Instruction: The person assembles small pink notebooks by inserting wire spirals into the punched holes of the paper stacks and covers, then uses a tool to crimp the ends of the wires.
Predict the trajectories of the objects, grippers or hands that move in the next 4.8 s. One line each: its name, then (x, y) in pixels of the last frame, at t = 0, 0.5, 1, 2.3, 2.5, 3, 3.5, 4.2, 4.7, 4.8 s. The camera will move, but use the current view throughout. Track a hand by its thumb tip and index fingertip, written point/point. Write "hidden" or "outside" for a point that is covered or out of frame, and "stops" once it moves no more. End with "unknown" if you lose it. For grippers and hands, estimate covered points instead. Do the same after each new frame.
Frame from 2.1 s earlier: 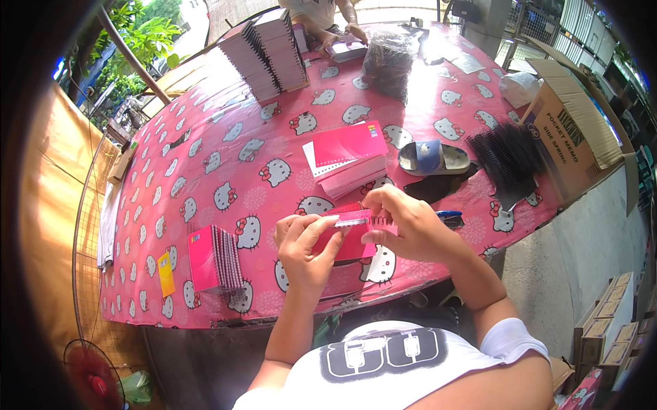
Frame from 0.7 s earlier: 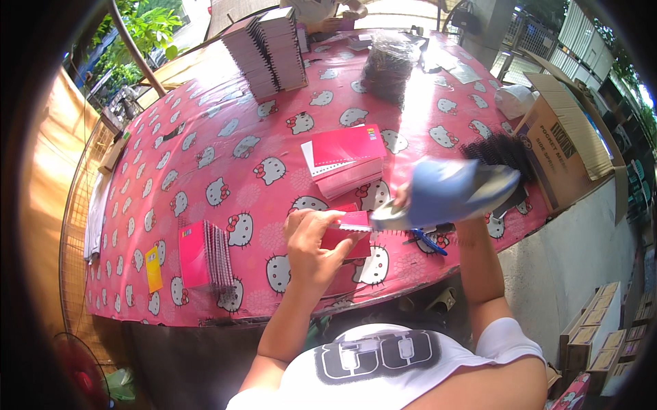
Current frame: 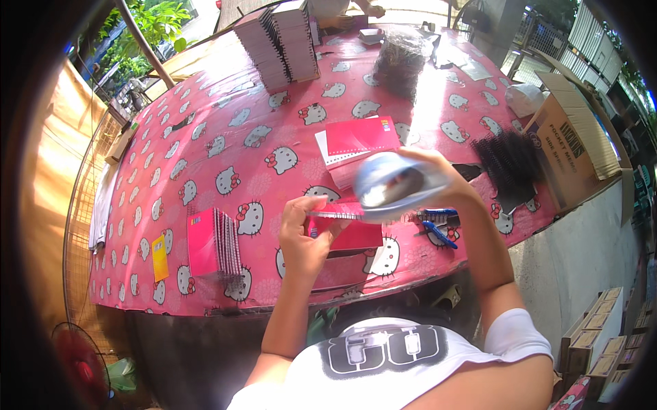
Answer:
blue and white slide sandal: (398, 186) (356, 178) (435, 153) stops
blue-handled pliers: (433, 223) (433, 223) (433, 223) (400, 235) (425, 199) (424, 222) stops
small pink notebook: (341, 213) (342, 227) (341, 207) (305, 207) (193, 235) (199, 244) stops
small pink notebook: hidden hidden (351, 227) (351, 227) (351, 227) (351, 227) (350, 226) (346, 216) stops
black wire spiral: (380, 217) (363, 220) (351, 206) (294, 195) (213, 233) (213, 242) stops
black wire spiral: hidden hidden hidden hidden hidden hidden hidden (400, 202) (383, 208) (382, 210)
left hand: (341, 220)/(324, 202) (303, 216)/(300, 200) (335, 245)/(326, 245) (271, 231)/(262, 247) (170, 259)/(177, 271) (180, 262)/(176, 264) (347, 205)/(340, 199) (357, 218)/(350, 207) stops
right hand: (405, 184)/(395, 160) (386, 188)/(379, 165) (444, 190)/(456, 167) (407, 248)/(405, 223) (430, 212)/(439, 195) (480, 161)/(490, 154) (480, 154)/(481, 147) (399, 208)/(397, 196) (386, 213)/(386, 202) (380, 215)/(382, 201)

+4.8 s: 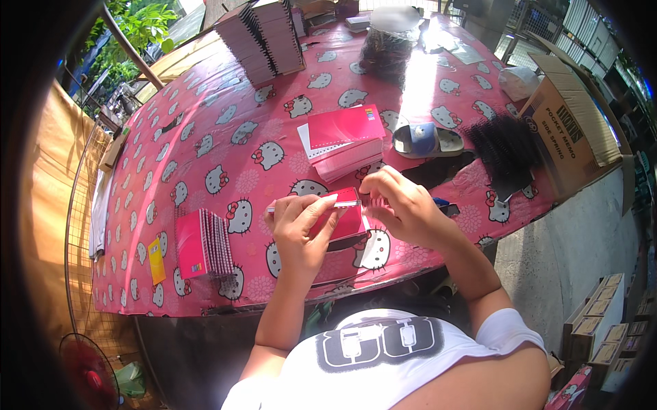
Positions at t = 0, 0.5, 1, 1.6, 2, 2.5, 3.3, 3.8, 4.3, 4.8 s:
blue and white slide sandal: (427, 140) (427, 140) (456, 172) (400, 161) (353, 169) (423, 132) (421, 139) stops
blue-handled pliers: (439, 203) (439, 203) (439, 203) (439, 203) (439, 203) (439, 203) (370, 258) (367, 253) (417, 209) (417, 209)
small pink notebook: (332, 208) (332, 211) (337, 213) (330, 215) (328, 223) (329, 207) (327, 212) (315, 216) (190, 251) (189, 249)
black wire spiral: (368, 203) (379, 206) (385, 215) (360, 216) (345, 211) (341, 192) (342, 211) (325, 215) (204, 243) (204, 243)
left hand: (340, 213)/(333, 198) (343, 218)/(340, 202) (342, 225)/(336, 205) (329, 215)/(316, 197) (297, 208)/(296, 193) (314, 213)/(297, 204) (338, 243)/(331, 237) (302, 241)/(290, 234) (185, 209)/(189, 205) (194, 209)/(190, 189)
right hand: (366, 208)/(367, 194) (386, 181)/(388, 165) (454, 142)/(431, 141) (396, 183)/(385, 152) (380, 187)/(369, 154) (434, 157)/(446, 141) (371, 276)/(372, 238) (382, 253)/(372, 239) (448, 174)/(454, 160) (481, 142)/(490, 141)

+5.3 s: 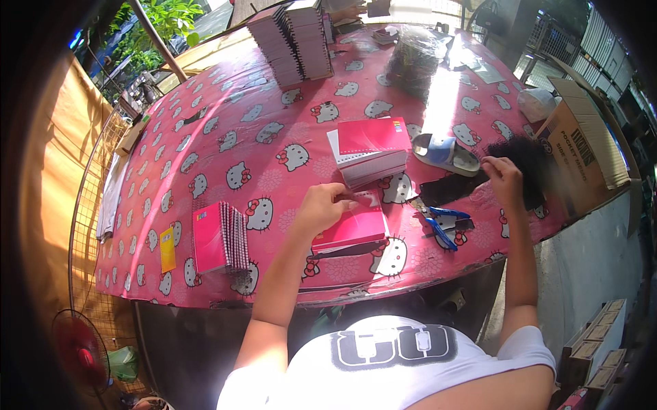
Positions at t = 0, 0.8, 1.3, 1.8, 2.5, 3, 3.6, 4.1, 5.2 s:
blue and white slide sandal: (446, 154) (446, 154) (446, 154) (473, 159) (446, 181) (376, 190) (446, 121) (438, 153) (438, 153)
blue-handled pliers: (435, 221) (435, 221) (435, 221) (435, 221) (435, 221) (435, 221) (435, 221) (438, 220) (392, 267)
small pink notebook: (352, 220) (359, 215) (353, 218) (358, 217) (352, 218) (348, 225) (349, 231) (358, 204) (355, 220)
black wire spiral: hidden (401, 218) (390, 222) (400, 225) (379, 213) (386, 231) (366, 233) (359, 192) (371, 223)
left hand: (355, 205)/(348, 195) (369, 222)/(362, 212) (369, 225)/(364, 213) (372, 228)/(360, 214) (347, 213)/(336, 190) (320, 203)/(323, 188) (329, 218)/(329, 200) (339, 213)/(327, 199) (364, 250)/(358, 245)
right hand: (485, 166)/(486, 156) (403, 221)/(401, 212) (404, 205)/(408, 193) (449, 172)/(460, 140) (419, 189)/(415, 159) (402, 206)/(391, 165) (451, 146)/(464, 132) (431, 237)/(448, 207) (395, 283)/(399, 248)

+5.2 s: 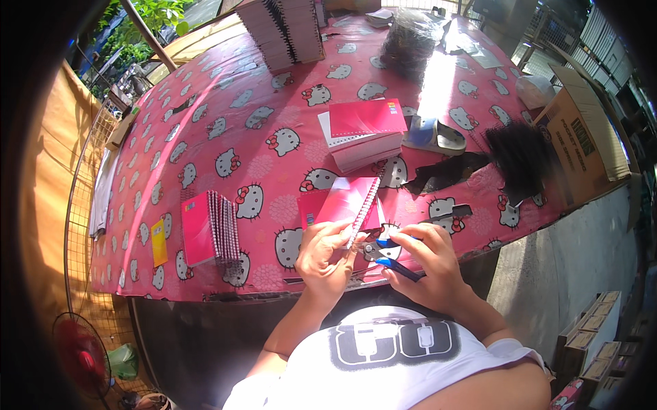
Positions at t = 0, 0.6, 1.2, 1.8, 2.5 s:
blue-handled pliers: (386, 257) (437, 184) (439, 202) (439, 202) hidden
small pink notebook: (346, 208) (183, 220) (194, 224) stops
small pink notebook: (311, 208) (311, 208) (311, 208) (348, 204) (357, 200)
black wire spiral: (363, 210) (202, 213) (209, 222) stops
black wire spiral: hidden hidden hidden (446, 169) (418, 201)
left hand: (356, 239)/(350, 234) (168, 250)/(175, 263) (169, 242)/(165, 240) (349, 187)/(348, 177) (342, 182)/(345, 172)
right hand: (390, 273)/(393, 237) (436, 199)/(446, 179) (488, 147)/(496, 143) (450, 173)/(450, 162) (416, 210)/(416, 199)

